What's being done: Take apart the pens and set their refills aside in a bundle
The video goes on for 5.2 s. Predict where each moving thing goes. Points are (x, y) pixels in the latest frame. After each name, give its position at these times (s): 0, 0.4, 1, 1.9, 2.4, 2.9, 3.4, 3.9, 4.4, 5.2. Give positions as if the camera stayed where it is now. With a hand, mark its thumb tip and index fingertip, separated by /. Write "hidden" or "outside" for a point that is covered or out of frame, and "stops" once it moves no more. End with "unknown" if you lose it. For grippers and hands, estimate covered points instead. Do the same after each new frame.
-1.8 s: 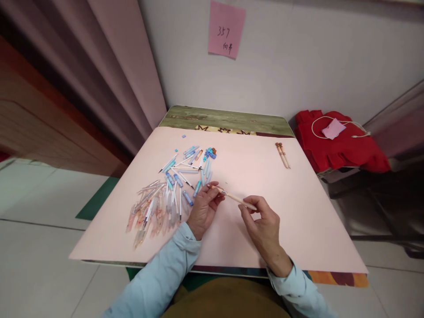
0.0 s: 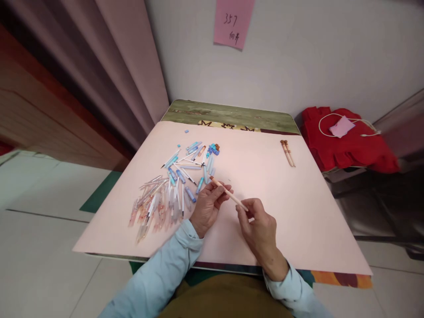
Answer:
cream pen with orange top: (229, 193) (229, 194) (229, 195) (229, 198) (230, 192) (225, 180) (227, 181) (227, 186) (210, 178) (203, 175)
left hand: (225, 186)/(223, 185) (227, 188)/(224, 184) (227, 189)/(224, 185) (230, 191)/(225, 187) (232, 181)/(229, 185) (228, 174)/(231, 179) (229, 171)/(231, 176) (223, 166)/(226, 173) (215, 170)/(217, 171) (205, 169)/(212, 173)
right hand: (240, 207)/(242, 207) (242, 203)/(237, 208) (236, 208)/(241, 207) (234, 205)/(230, 213) (236, 204)/(233, 200) (231, 191)/(229, 187) (228, 192)/(225, 196) (229, 199)/(224, 204) (224, 191)/(222, 196) (217, 147)/(216, 147)

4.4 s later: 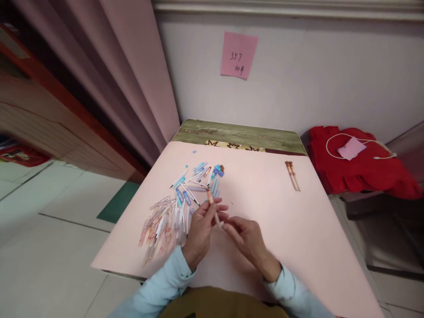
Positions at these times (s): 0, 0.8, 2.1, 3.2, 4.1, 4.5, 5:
cream pen with orange top: (214, 208) (208, 205) (222, 210) (227, 219) (265, 185) (305, 172) (296, 174)
brown bear pen topper: (222, 168) (222, 169) (230, 188) (230, 187) (264, 167) (304, 160) (295, 162)
left hand: (218, 203)/(221, 200) (210, 201)/(216, 202) (221, 213)/(229, 214) (230, 213)/(234, 213) (247, 221)/(243, 208) (242, 229)/(244, 220) (243, 229)/(245, 222)
right hand: (227, 221)/(225, 223) (223, 168)/(222, 168) (234, 185)/(229, 181) (244, 186)/(238, 179) (267, 200)/(266, 199) (308, 184)/(308, 184) (303, 180)/(302, 181)

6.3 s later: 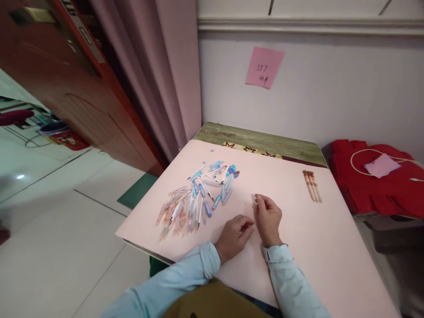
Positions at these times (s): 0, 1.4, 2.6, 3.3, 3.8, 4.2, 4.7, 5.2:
cream pen barrel: hidden hidden hidden (240, 206) (252, 192) stops
white pen refill: hidden hidden hidden hidden (217, 181) (216, 181) (234, 181) (235, 183)
left hand: (252, 229)/(255, 227) (213, 172)/(214, 172) (219, 178)/(220, 181) (236, 206)/(238, 204) (211, 175)/(213, 177) (213, 176)/(212, 179) (224, 181)/(227, 183) (225, 183)/(230, 185)
right hand: (259, 196)/(256, 198) (261, 194)/(257, 196) (259, 196)/(255, 197) (241, 209)/(241, 204) (256, 196)/(254, 195) stops

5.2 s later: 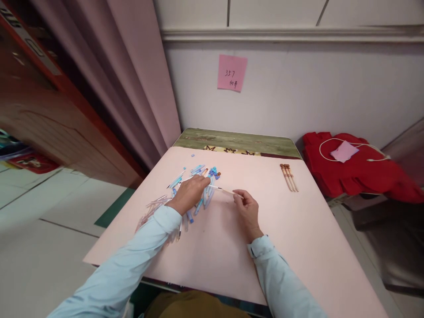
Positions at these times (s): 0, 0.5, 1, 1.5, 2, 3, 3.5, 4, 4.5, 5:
cream pen barrel: (230, 193) (225, 198) (232, 190) (240, 192) stops
white pen refill: (214, 186) (217, 193) (227, 184) (234, 187) stops
short orange and cream pen section: (204, 172) (204, 172) (204, 172) (204, 172) (204, 172) (204, 172) (204, 172) (204, 172) (205, 172) (218, 192)
left hand: (203, 188)/(208, 189) (211, 192)/(216, 194) (218, 191)/(230, 175) (235, 239)/(235, 241) (236, 240)/(235, 241) (226, 238)/(228, 240) (230, 240)/(232, 242) (218, 213)/(219, 214) (203, 175)/(203, 175) (219, 195)/(219, 198)
right hand: (237, 196)/(234, 194) (228, 201)/(226, 196) (236, 195)/(234, 193) (245, 196)/(243, 193) (245, 197)/(244, 194) (245, 196)/(244, 194) (243, 197)/(244, 195) (244, 197)/(244, 196) (244, 196)/(243, 195) (242, 194)/(240, 192)

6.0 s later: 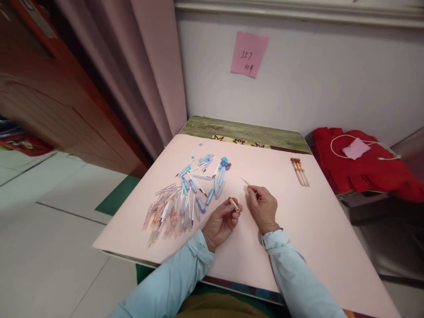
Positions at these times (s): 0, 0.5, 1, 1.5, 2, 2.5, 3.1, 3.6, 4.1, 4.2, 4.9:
short orange and cream pen section: (234, 205) (237, 208) (238, 207) (239, 206) (233, 196) (234, 198) (235, 202) stops
left hand: (236, 206)/(237, 202) (237, 208)/(238, 206) (242, 213)/(242, 210) (239, 207)/(239, 203) (231, 197)/(232, 194) (236, 200)/(236, 197) (234, 201)/(235, 200) (235, 204)/(235, 203) stops
right hand: (251, 190)/(248, 189) (222, 160)/(221, 161) (198, 155)/(198, 154) (207, 150)/(206, 148) (252, 200)/(253, 199) (245, 207)/(240, 204) (247, 205)/(246, 202) (204, 170)/(203, 172) (194, 161)/(194, 162) stops

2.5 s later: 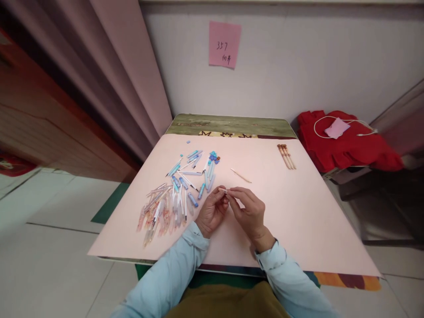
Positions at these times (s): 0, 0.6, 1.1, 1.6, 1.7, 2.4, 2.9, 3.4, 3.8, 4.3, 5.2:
short orange and cream pen section: (223, 190) (223, 193) (224, 196) (222, 198) (222, 198) (223, 195) (222, 191) (228, 193) (231, 195) (221, 188) (222, 189)
left hand: (224, 191)/(224, 188) (222, 192)/(223, 191) (222, 195)/(224, 194) (222, 196)/(223, 195) (223, 197)/(223, 195) (222, 194)/(222, 194) (221, 190)/(222, 188) (228, 193)/(228, 190) (232, 195)/(232, 192) (221, 187)/(221, 186) (220, 187)/(221, 184)
right hand: (232, 196)/(227, 194) (233, 193)/(231, 191) (192, 167)/(191, 169) (182, 159)/(182, 160) (182, 160)/(183, 161) (181, 158)/(182, 159) (236, 195)/(236, 198) (235, 202)/(236, 207) (236, 199)/(241, 209) (240, 176)/(239, 176) (228, 188)/(226, 190)

